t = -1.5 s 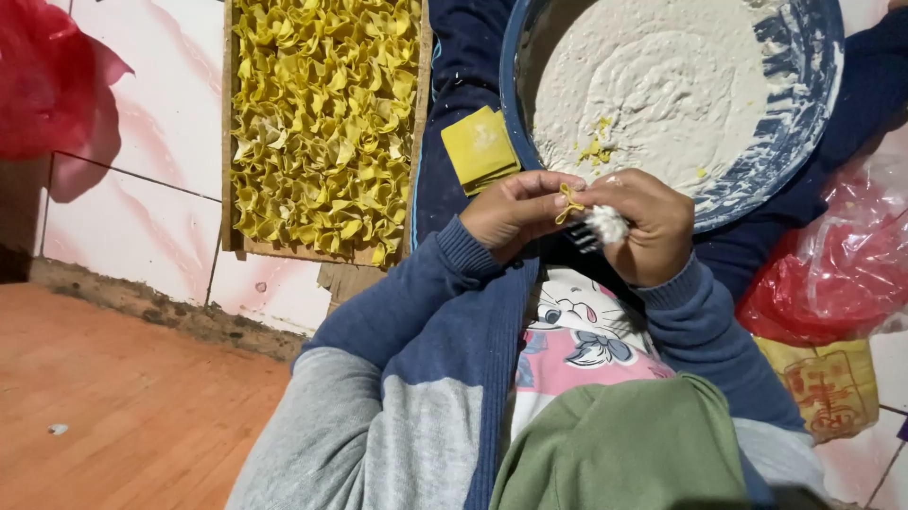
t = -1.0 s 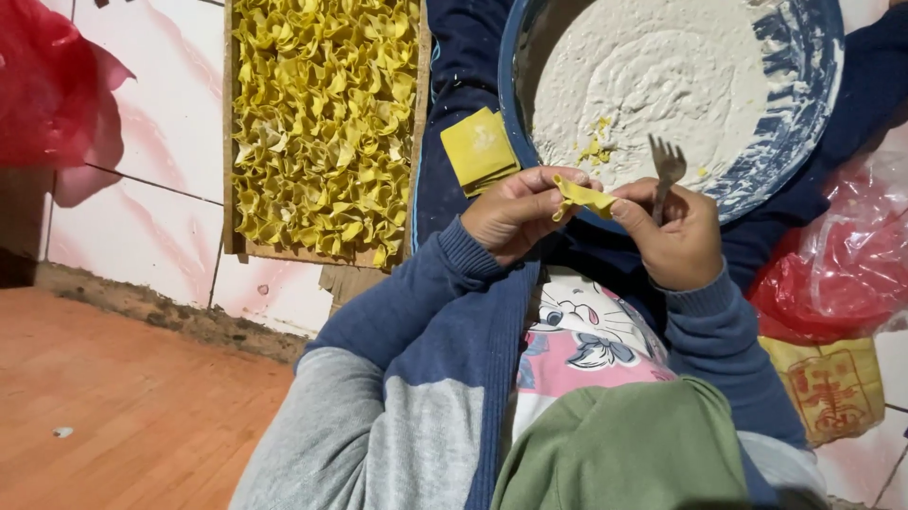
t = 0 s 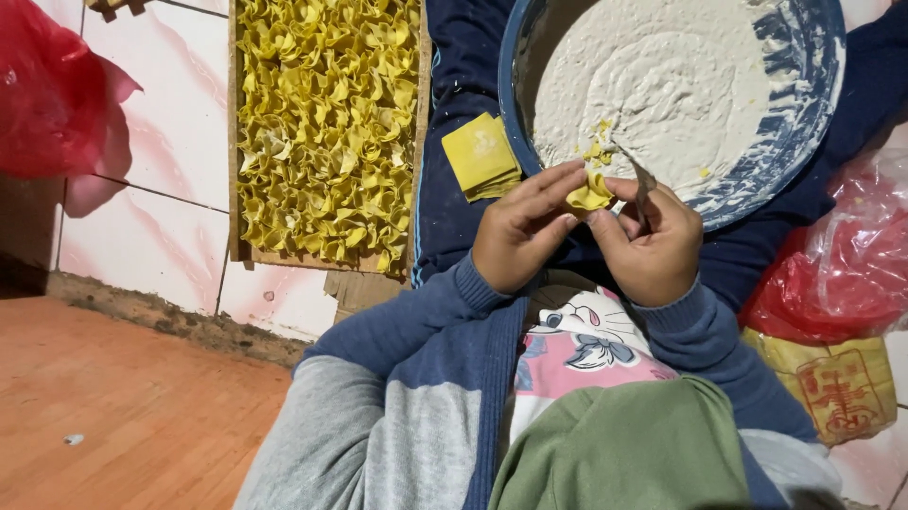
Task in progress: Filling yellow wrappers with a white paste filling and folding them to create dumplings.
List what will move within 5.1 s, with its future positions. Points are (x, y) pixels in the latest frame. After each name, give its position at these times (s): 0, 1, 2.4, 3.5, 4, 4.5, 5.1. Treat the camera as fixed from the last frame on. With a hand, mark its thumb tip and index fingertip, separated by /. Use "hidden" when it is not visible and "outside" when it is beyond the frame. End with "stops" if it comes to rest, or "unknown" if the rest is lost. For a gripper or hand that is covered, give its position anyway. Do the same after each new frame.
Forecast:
metal fork: (640, 187) (597, 186) (636, 187) (615, 158) (534, 158) (507, 137) (528, 131)
folded yellow dumpling: (590, 193) (539, 204) hidden hidden hidden hidden hidden
yellow dumpling wrapper: hidden hidden hidden (460, 138) (477, 144) (439, 139) (472, 161)
left hand: (581, 219)/(587, 175) (546, 218)/(546, 186) (283, 256)/(280, 257) (481, 162)/(475, 158) (480, 160)/(479, 154) (441, 134)/(441, 132) (448, 144)/(452, 145)
right hand: (593, 212)/(607, 185) (576, 203)/(574, 188) (617, 195)/(608, 179) (595, 197)/(586, 179) (520, 190)/(513, 179) (498, 166)/(485, 160) (506, 163)/(513, 160)

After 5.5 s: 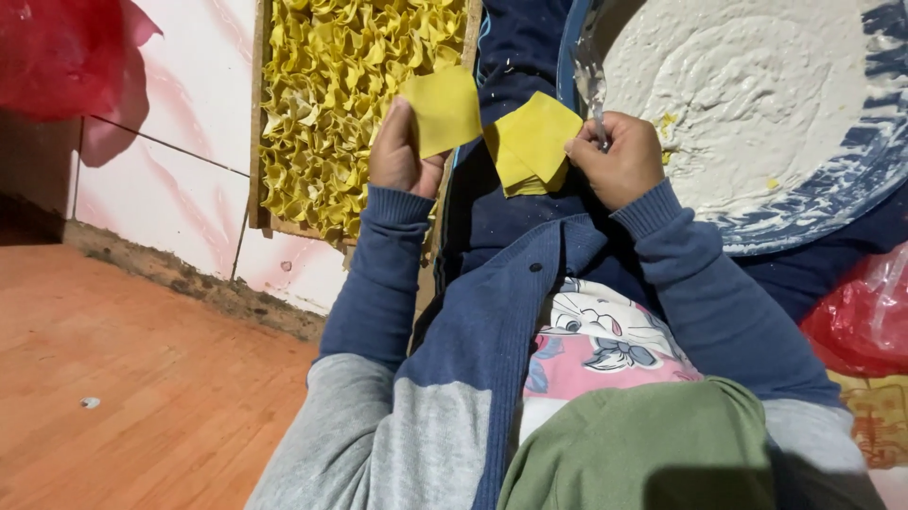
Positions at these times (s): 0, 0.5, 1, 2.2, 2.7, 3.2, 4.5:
metal fork: (596, 111) (657, 146) (645, 158) (649, 159) (650, 163) (636, 181) (614, 171)
yellow dumpling wrapper: (441, 111) (512, 130) (520, 136) (520, 141) (521, 140) (521, 141) (567, 154)
left hand: (401, 102)/(423, 87) (486, 118)/(493, 100) (497, 123)/(501, 110) (499, 130)/(506, 117) (500, 129)/(507, 117) (500, 127)/(508, 116) (534, 137)/(545, 130)
right hand: (573, 146)/(581, 153) (689, 170)/(676, 151) (666, 180)/(648, 164) (674, 178)/(655, 161) (683, 188)/(668, 182) (659, 191)/(651, 178) (640, 189)/(636, 176)

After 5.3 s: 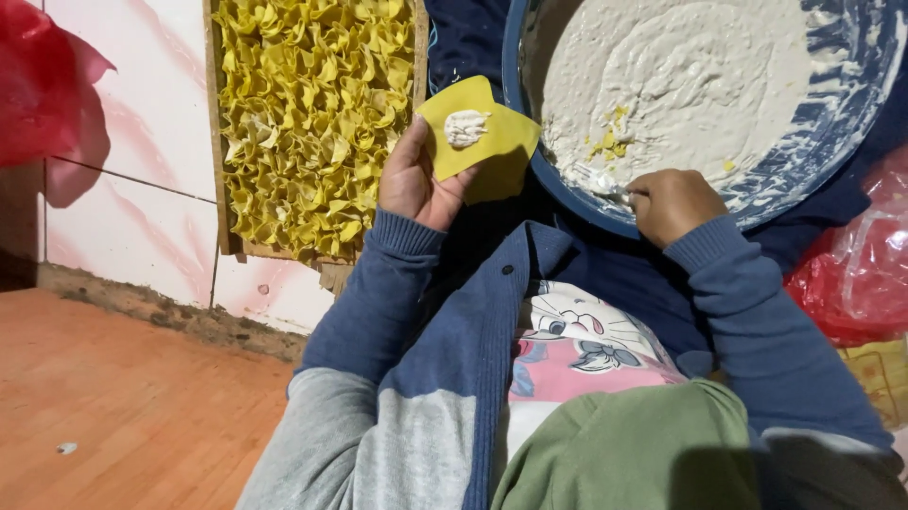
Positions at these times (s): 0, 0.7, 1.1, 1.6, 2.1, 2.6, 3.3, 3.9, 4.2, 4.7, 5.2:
metal fork: (613, 193) (610, 191) (613, 209) (608, 203) (601, 161) (556, 194) (606, 153) (579, 178) (615, 154) (564, 170) (581, 162)
yellow dumpling wrapper: (463, 127) (467, 129) (469, 135) (467, 137) (496, 155) (530, 221) (522, 195) (524, 190) (514, 174) (522, 148) (500, 129)
left hand: (417, 115)/(443, 108) (424, 120)/(445, 111) (429, 124)/(449, 116) (428, 126)/(448, 118) (457, 138)/(473, 137) (508, 162)/(522, 171) (485, 158)/(512, 167) (486, 160)/(514, 165) (474, 153)/(509, 153) (477, 134)/(509, 128) (451, 126)/(486, 114)
right hand: (638, 195)/(630, 195) (623, 193)/(617, 187) (611, 205)/(607, 200) (593, 182)/(588, 183) (621, 188)/(614, 168) (589, 182)/(578, 183) (645, 172)/(629, 156) (638, 182)/(610, 170) (653, 170)/(638, 153) (595, 181)/(579, 174) (604, 179)/(597, 168)

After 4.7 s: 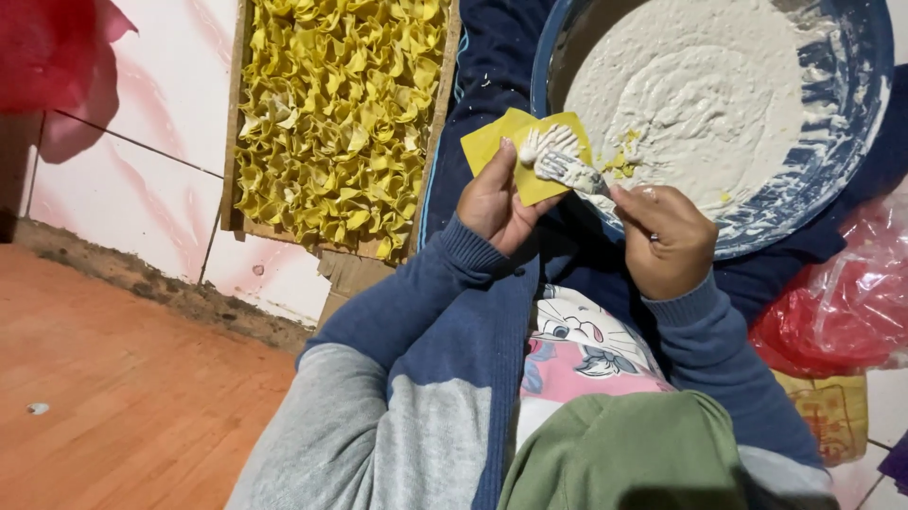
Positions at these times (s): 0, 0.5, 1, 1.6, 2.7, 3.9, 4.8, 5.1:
metal fork: (593, 183) (611, 177) (568, 185) (596, 175) (585, 205) (623, 205) (592, 239) (655, 201)
yellow dumpling wrapper: (549, 157) (529, 136) (539, 142) (531, 149) (579, 166) (575, 188) (568, 208) (580, 202)
left hand: (508, 138)/(538, 137) (482, 126)/(516, 120) (496, 133)/(522, 126) (490, 132)/(517, 130) (548, 156)/(571, 172) (561, 188)/(581, 171) (567, 214)/(578, 192) (561, 210)/(576, 185)
right hand: (621, 198)/(609, 189) (630, 197)/(627, 185) (596, 202)/(582, 191) (620, 188)/(612, 176) (605, 179)/(599, 182) (604, 195)/(598, 188) (572, 201)/(574, 205) (613, 204)/(615, 194)

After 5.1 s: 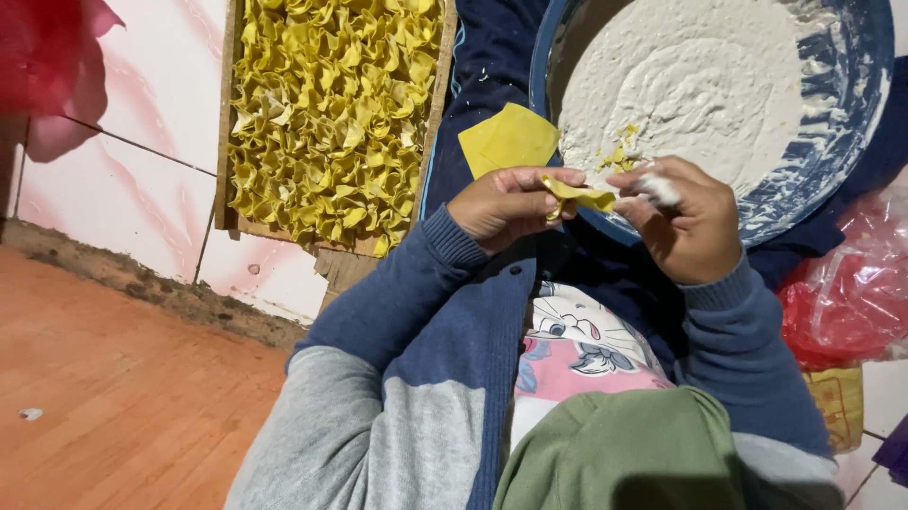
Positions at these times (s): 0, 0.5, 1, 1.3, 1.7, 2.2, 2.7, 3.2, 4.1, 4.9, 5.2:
metal fork: (655, 194) (664, 170) (632, 179) (609, 185) (590, 189) (634, 166) (605, 191) (599, 188) (607, 178) (617, 160) (618, 162)
yellow dumpling wrapper: (579, 195) (589, 204) (586, 195) (580, 201) (562, 197) (419, 163) (243, 236) (320, 239) hidden hidden hidden
left hand: (559, 203)/(574, 178) (569, 218)/(584, 185) (581, 220)/(585, 185) (582, 223)/(585, 175) (568, 208)/(570, 171) (424, 164)/(416, 151) (243, 228)/(238, 240) (319, 245)/(314, 243) (304, 211)/(306, 214) (513, 145)/(507, 93) (504, 130)/(500, 123)
right hand: (612, 197)/(614, 188) (621, 188)/(614, 193) (575, 209)/(602, 183) (597, 195)/(600, 189) (575, 191)/(585, 184) (608, 175)/(597, 161) (586, 188)/(580, 178) (581, 181)/(576, 172) stops

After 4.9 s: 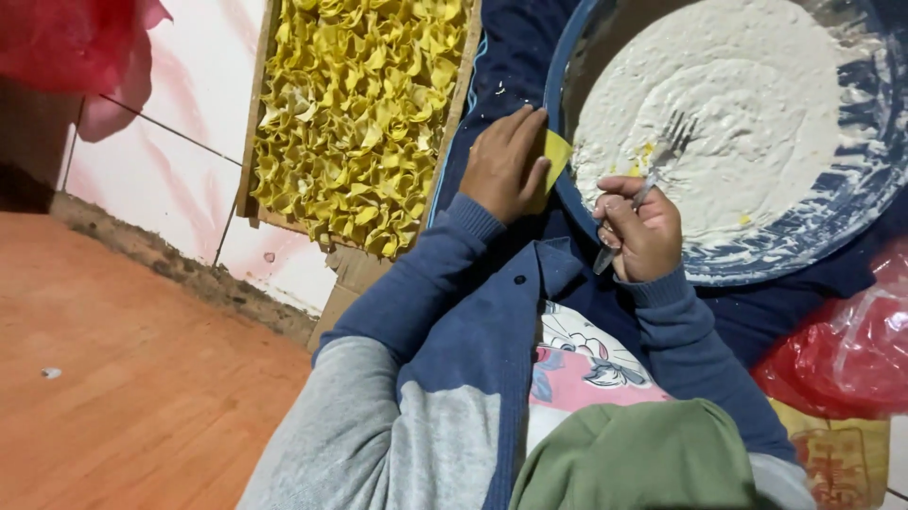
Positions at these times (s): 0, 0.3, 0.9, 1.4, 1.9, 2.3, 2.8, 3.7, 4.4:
metal fork: (648, 181) (649, 183) (654, 182) (664, 185) (670, 187) (669, 187) (659, 180) (637, 173) (549, 213)
yellow dumpling wrapper: hidden hidden hidden hidden hidden (549, 149) (542, 145) (556, 210) (456, 162)
yellow dumpling wrapper: hidden hidden hidden hidden hidden hidden hidden (572, 215) (521, 220)
left hand: (545, 160)/(544, 109) (537, 145)/(534, 138) (504, 206)/(505, 202) (537, 177)/(527, 168) (546, 215)/(545, 207) (564, 177)/(556, 166) (538, 157)/(537, 150) (552, 201)/(554, 195) (439, 151)/(441, 144)
right hand: (608, 198)/(606, 182) (607, 201)/(604, 187) (614, 201)/(611, 186) (624, 205)/(619, 191) (632, 203)/(628, 188) (630, 203)/(627, 187) (625, 200)/(620, 188) (585, 202)/(586, 202) (547, 249)/(541, 246)

